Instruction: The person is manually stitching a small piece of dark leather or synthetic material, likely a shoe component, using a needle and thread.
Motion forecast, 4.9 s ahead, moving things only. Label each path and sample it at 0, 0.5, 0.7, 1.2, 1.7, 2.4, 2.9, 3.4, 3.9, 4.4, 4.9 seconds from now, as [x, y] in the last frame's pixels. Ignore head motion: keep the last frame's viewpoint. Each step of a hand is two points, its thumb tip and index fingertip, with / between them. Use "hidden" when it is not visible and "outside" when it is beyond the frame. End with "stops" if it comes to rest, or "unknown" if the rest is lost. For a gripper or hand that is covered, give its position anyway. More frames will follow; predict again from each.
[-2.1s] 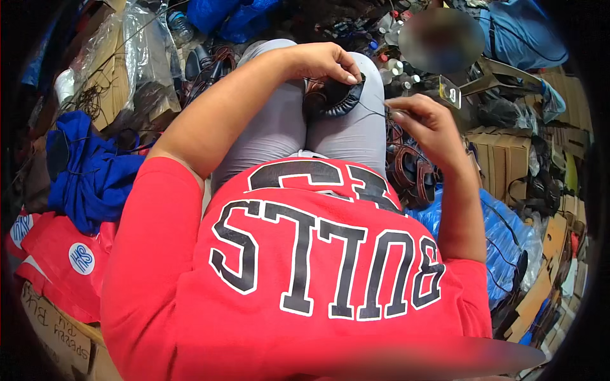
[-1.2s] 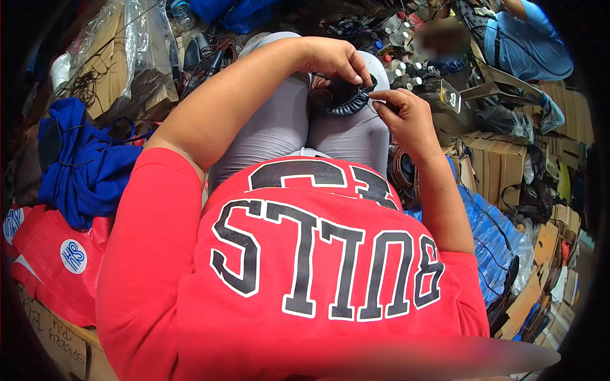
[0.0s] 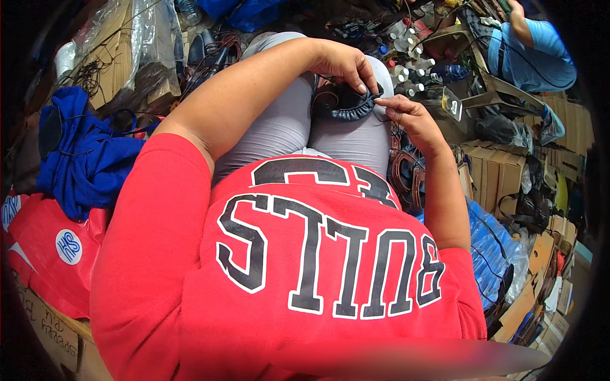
metal sewing needle: [375, 100] [373, 99] [372, 98] [373, 99] [373, 101] [373, 99] [367, 97] stops
left hand: [363, 96]/[373, 96] [362, 96]/[373, 95] [363, 95]/[373, 92] [364, 96]/[373, 94] [361, 96]/[369, 93] [365, 98]/[371, 96] [316, 72]/[334, 71] [341, 95]/[351, 87] [333, 87]/[344, 83] [336, 90]/[349, 88] [335, 97]/[348, 92]

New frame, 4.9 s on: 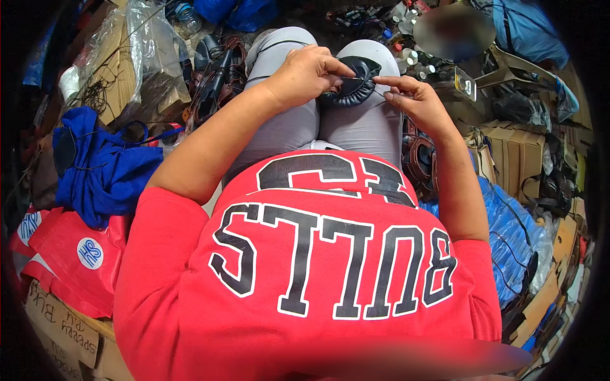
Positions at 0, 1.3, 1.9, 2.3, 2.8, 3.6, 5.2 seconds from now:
metal sewing needle: [369, 79] [379, 82] [411, 69] hidden hidden hidden [373, 84]
long black thread: [380, 99] [379, 95] [392, 82] [377, 80] [389, 75] [387, 88] [381, 101]
left hand: [339, 86]/[352, 80] [343, 79]/[342, 76] [349, 77]/[350, 75] [342, 74]/[344, 70] [232, 50]/[233, 51] [58, 67]/[57, 65] [360, 80]/[365, 79]
right hand: [387, 98]/[375, 84] [383, 91]/[385, 88] [421, 70]/[419, 73] [388, 89]/[383, 81] [457, 73]/[449, 71] [520, 197]/[523, 191] [381, 92]/[376, 85]

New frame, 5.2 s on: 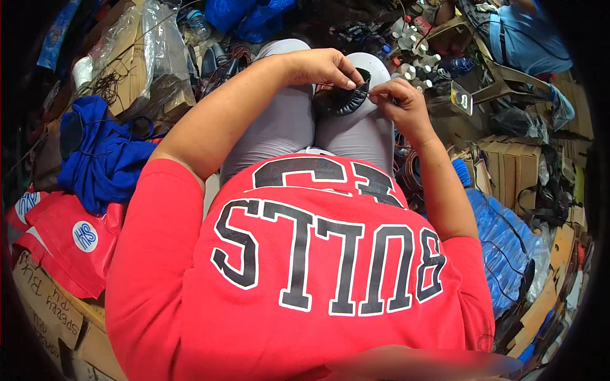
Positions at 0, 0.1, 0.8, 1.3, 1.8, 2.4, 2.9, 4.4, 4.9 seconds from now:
long black thread: [376, 110] [377, 111] [371, 112] [372, 93] [379, 102] [380, 110] [379, 112] [376, 117] [379, 111]
left hand: [356, 89]/[361, 88] [355, 93]/[364, 89] [342, 79]/[341, 62] [326, 27]/[322, 53] [312, 43]/[316, 39] [365, 86]/[363, 81] [359, 86]/[367, 84] [331, 85]/[341, 81] [338, 87]/[350, 85]
right hand: [375, 101]/[371, 94] [377, 103]/[372, 96] [376, 90]/[373, 91] [419, 69]/[413, 87] [415, 100]/[413, 91] [411, 106]/[408, 110] [385, 105]/[380, 98] [378, 114]/[368, 99] [385, 103]/[370, 92]

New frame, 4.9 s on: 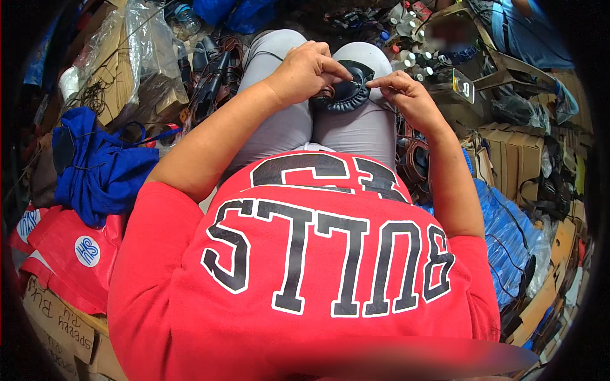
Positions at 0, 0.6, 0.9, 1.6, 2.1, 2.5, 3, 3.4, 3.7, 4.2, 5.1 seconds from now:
metal sewing needle: [362, 84] [361, 80] [365, 82] [404, 81] hidden hidden hidden hidden hidden hidden [366, 85]
long black thread: [378, 104] [377, 103] [381, 107] [385, 105] [379, 101] [388, 68] [387, 85] [379, 90] [381, 86] [378, 89] [381, 105]
left hand: [335, 79]/[347, 77] [337, 85]/[346, 75] [354, 84]/[356, 77] [351, 79]/[353, 76] [334, 79]/[336, 75] [271, 20]/[278, 25] [74, 72]/[74, 63] [242, 51]/[250, 27] [280, 68]/[270, 74] [342, 68]/[349, 54] [355, 84]/[364, 80]
right hand: [385, 95]/[369, 84] [375, 100]/[367, 83] [371, 87]/[367, 80] [414, 85]/[416, 85] [382, 87]/[379, 87] [432, 46]/[420, 47] [486, 140]/[487, 130] [440, 128]/[441, 107] [389, 90]/[392, 102] [386, 78]/[381, 70] [378, 95]/[372, 88]

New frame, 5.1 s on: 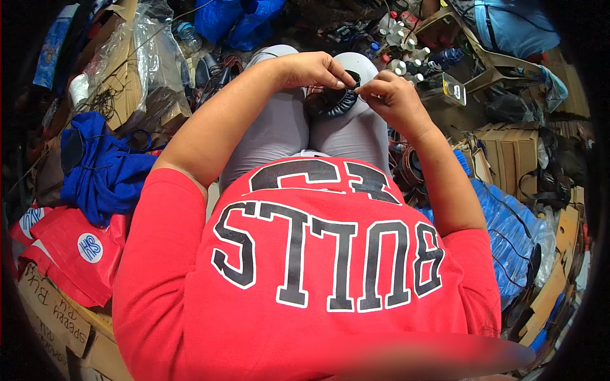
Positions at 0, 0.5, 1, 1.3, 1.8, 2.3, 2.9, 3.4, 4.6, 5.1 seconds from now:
metal sewing needle: [356, 90] [362, 71] hidden hidden hidden hidden hidden [362, 92] [354, 91] [352, 93]
long black thread: [370, 107] [367, 96] [360, 80] [375, 98] [265, 74] [265, 74] [372, 97] [370, 98] [369, 110] [269, 65]
left hand: [345, 90]/[354, 86] [324, 80]/[328, 65] [306, 24]/[323, 46] [283, 31]/[291, 46] [327, 119]/[329, 103] [331, 104]/[336, 95] [358, 89]/[353, 86] [348, 85]/[356, 84] [312, 78]/[329, 77] [330, 95]/[341, 87]
right hand: [367, 99]/[361, 92] [368, 82]/[361, 83] [412, 62]/[399, 68] [416, 79]/[405, 90] [342, 85]/[352, 69] [351, 89]/[363, 94] [385, 105]/[396, 116] [376, 100]/[371, 95] [367, 108]/[360, 98] [370, 106]/[358, 95]

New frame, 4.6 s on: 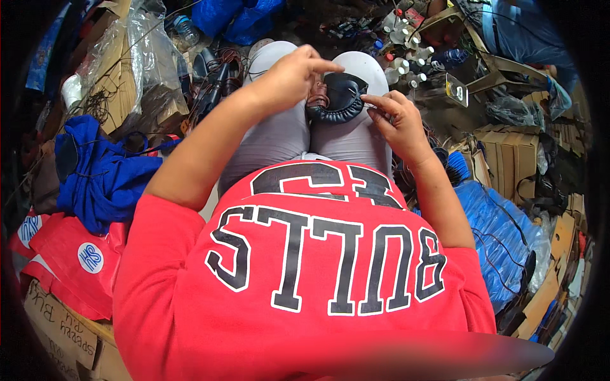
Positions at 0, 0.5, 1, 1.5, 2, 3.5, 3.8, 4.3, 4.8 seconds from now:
long black thread: [374, 116] [271, 66] [271, 65] [266, 69] [266, 68] [372, 120] [376, 97] [372, 92] [371, 94]
left hand: [316, 80]/[333, 80] [335, 99]/[347, 91] [335, 97]/[344, 90] [332, 104]/[338, 97] [346, 94]/[348, 86] [329, 97]/[328, 93] [240, 67]/[240, 68] [169, 75]/[173, 63] [272, 79]/[288, 63]
right hand: [371, 114]/[365, 103] [375, 111]/[363, 99] [375, 103]/[364, 98] [369, 112]/[361, 100] [366, 104]/[361, 93] [376, 99]/[369, 99] [438, 90]/[435, 89] [445, 127]/[441, 117] [410, 116]/[408, 94]

